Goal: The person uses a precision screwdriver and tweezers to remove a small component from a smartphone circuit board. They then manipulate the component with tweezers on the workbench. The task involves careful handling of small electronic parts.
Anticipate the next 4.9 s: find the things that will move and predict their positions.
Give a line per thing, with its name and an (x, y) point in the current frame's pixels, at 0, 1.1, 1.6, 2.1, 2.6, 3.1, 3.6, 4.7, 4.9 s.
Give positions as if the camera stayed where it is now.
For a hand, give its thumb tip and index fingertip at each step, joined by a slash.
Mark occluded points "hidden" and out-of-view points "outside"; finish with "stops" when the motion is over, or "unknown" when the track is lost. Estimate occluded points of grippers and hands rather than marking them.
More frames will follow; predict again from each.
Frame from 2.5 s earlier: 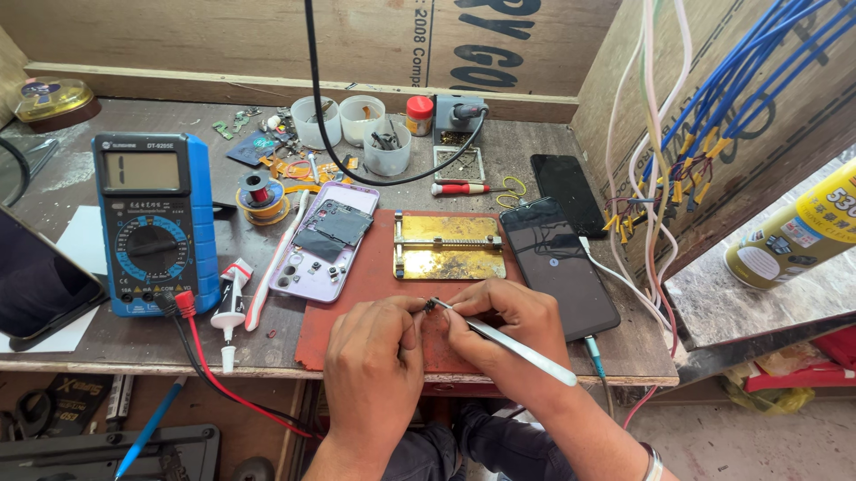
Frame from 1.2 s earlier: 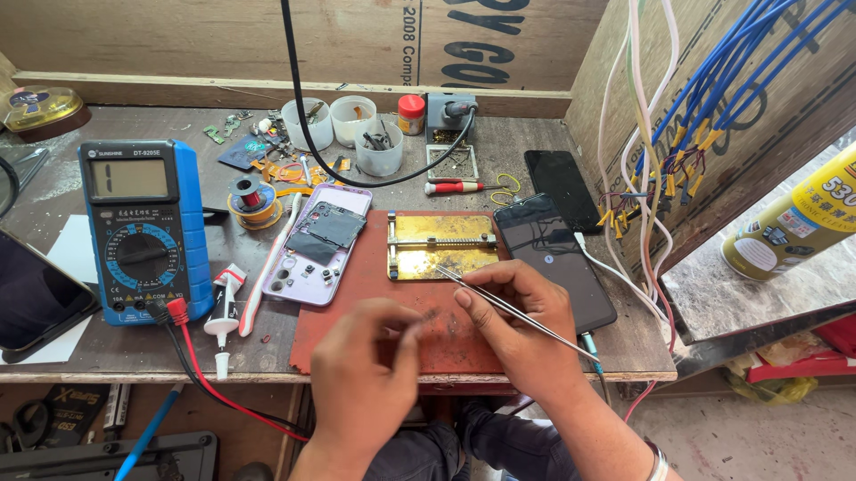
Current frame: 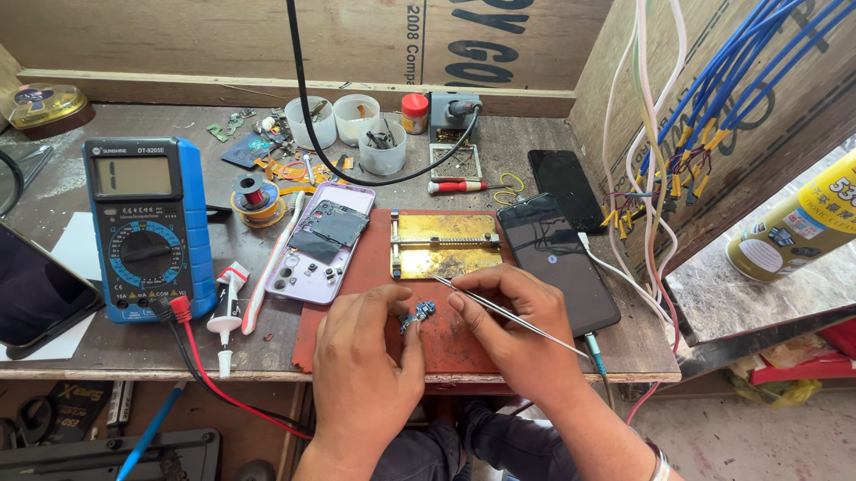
silver metal tweezers: (514, 318) (509, 317) (507, 295) (501, 306) (494, 314) (492, 298) (485, 292) (507, 310) (499, 314)
left hand: (413, 327)/(403, 296) (408, 316)/(405, 304) (406, 318)/(404, 298) (407, 319)/(405, 299) (408, 321)/(409, 304) (405, 325)/(407, 317) (407, 324)/(401, 331) stops
right hand: (459, 302)/(460, 289) (459, 300)/(456, 272) (456, 306)/(451, 292) (449, 313)/(445, 299) (446, 316)/(443, 303) (447, 309)/(442, 295) (450, 307)/(443, 297) (451, 316)/(450, 303) (450, 319)/(446, 306)

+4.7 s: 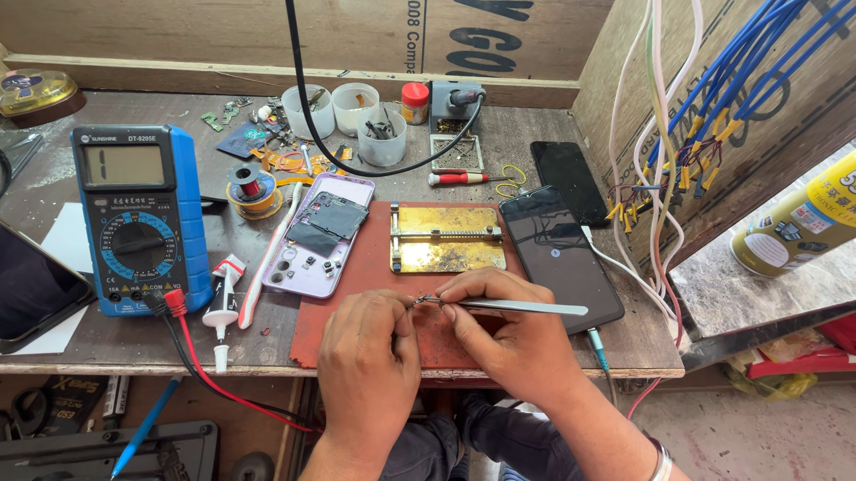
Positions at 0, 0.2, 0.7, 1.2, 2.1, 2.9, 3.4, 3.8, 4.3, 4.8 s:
silver metal tweezers: (508, 305) (500, 309) (495, 314) (485, 307) (533, 306) (519, 333) (514, 287) (507, 289) (503, 291) (498, 280)
left hand: (401, 321)/(396, 325) (402, 320)/(396, 326) (407, 318)/(397, 332) (408, 317)/(395, 333) (400, 320)/(396, 311) (403, 320)/(398, 309) (409, 317)/(400, 311) (413, 317)/(406, 314) (420, 321)/(412, 314) (408, 320)/(401, 317)
right hand: (452, 310)/(450, 297) (450, 314)/(446, 300) (447, 317)/(444, 302) (437, 312)/(441, 299) (474, 298)/(464, 285) (468, 300)/(458, 289) (457, 299)/(449, 288) (457, 303)/(454, 296) (454, 306)/(453, 293) (456, 295)/(455, 290)

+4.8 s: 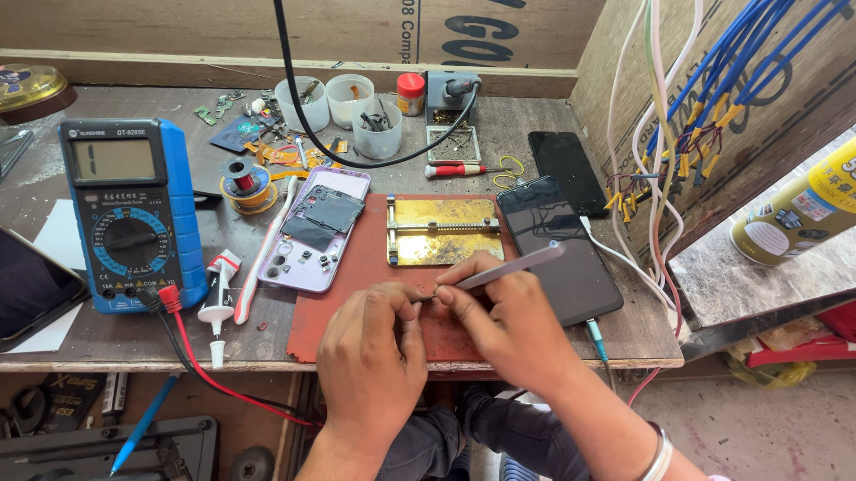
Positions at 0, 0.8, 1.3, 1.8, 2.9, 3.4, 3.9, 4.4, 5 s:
silver metal tweezers: (496, 273) (499, 280) (492, 268) (499, 268) (500, 270) (493, 275) (474, 292) (517, 275) (506, 285)
right hand: (455, 288)/(454, 283) (448, 293)/(450, 287) (449, 288)/(453, 281) (448, 288)/(451, 285) (449, 290)/(450, 283) (449, 294)/(445, 284) (435, 307)/(432, 292) (456, 288)/(461, 277) (452, 298)/(461, 289)

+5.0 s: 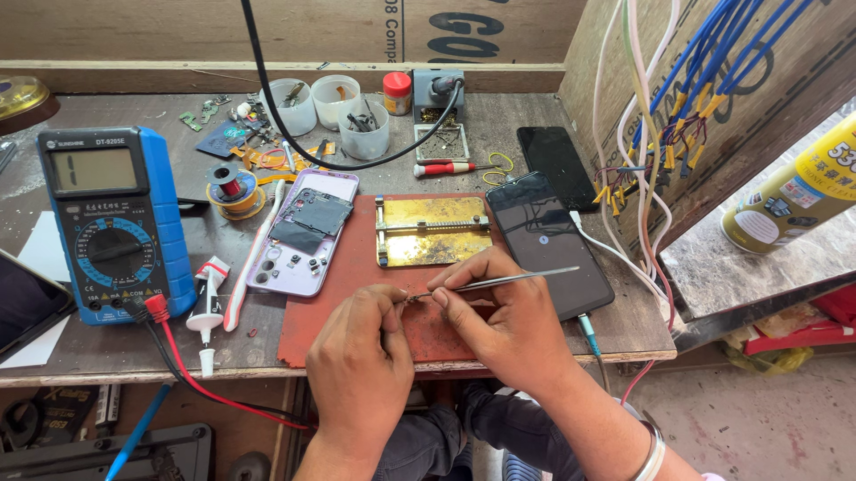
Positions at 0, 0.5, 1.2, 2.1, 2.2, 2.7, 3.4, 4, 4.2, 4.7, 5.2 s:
silver metal tweezers: (498, 282) (483, 293) (473, 278) (478, 284) (474, 287) (482, 262) (485, 275) (465, 293) (470, 277) (489, 272) (506, 282)
right hand: (445, 297)/(453, 288) (434, 304)/(443, 293) (433, 299)/(446, 281) (433, 298)/(440, 282) (432, 301)/(439, 282) (436, 294)/(449, 280) (440, 293)/(445, 282) (430, 301)/(434, 288) (430, 294)/(436, 282) (438, 289)/(449, 274) (451, 281)/(460, 267)

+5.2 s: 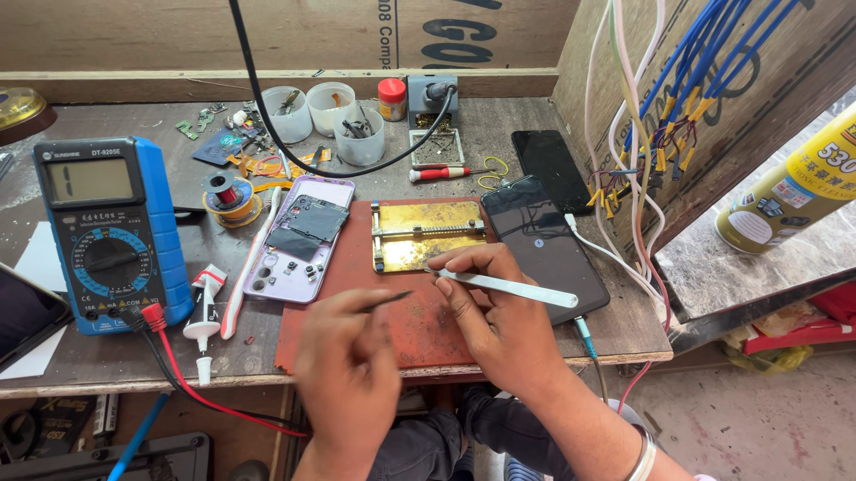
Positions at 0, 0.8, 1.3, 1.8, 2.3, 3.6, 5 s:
silver metal tweezers: (502, 285) (503, 286) (501, 283) (498, 282) (499, 283) (493, 307) (492, 316)
left hand: (380, 308)/(367, 330) (381, 312)/(371, 322) (384, 313)/(363, 315) (381, 315)/(372, 302) (386, 313)/(376, 303) (386, 306)/(380, 298) (377, 310)/(360, 291)
right hand: (447, 285)/(456, 270) (447, 284)/(456, 269) (449, 284)/(456, 267) (451, 284)/(457, 268) (451, 285)/(459, 271) (434, 307)/(451, 293) (440, 301)/(438, 280)

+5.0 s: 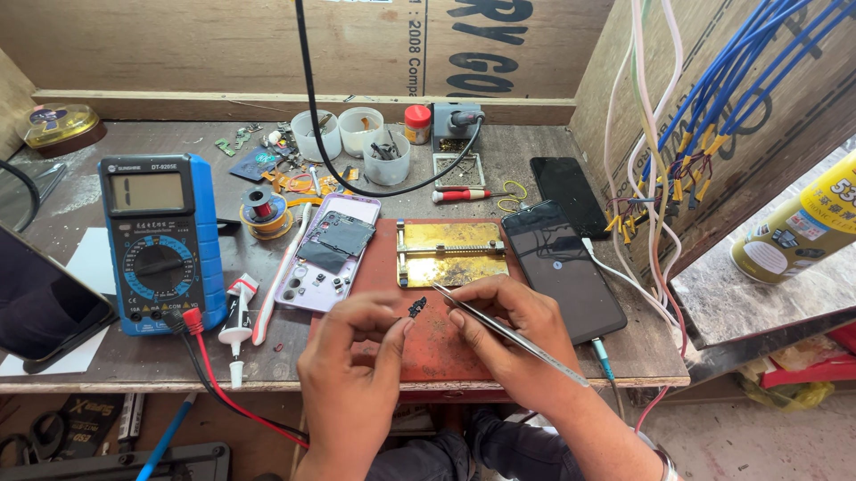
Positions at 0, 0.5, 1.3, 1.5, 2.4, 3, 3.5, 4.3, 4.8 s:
silver metal tweezers: (510, 334) (524, 326) (499, 347) (496, 350) (498, 360) (493, 361) (496, 366) (493, 354) (493, 353)
small blue circuit board: (416, 309) (399, 311) (409, 307) (406, 303) (403, 298) (406, 302) (401, 303) stops
left hand: (398, 324)/(383, 305) (397, 321)/(382, 293) (393, 322)/(389, 317) (390, 322)/(386, 322) (398, 334)/(398, 328) (402, 331)/(390, 316) (389, 333)/(391, 326) (390, 331)/(391, 334) (390, 331)/(392, 335)
right hand: (458, 318)/(457, 297) (470, 313)/(467, 291) (445, 341)/(452, 312) (444, 340)/(449, 318) (438, 341)/(446, 330) (439, 343)/(447, 334) (440, 344)/(451, 335) (434, 343)/(442, 335) (436, 340)/(445, 337)

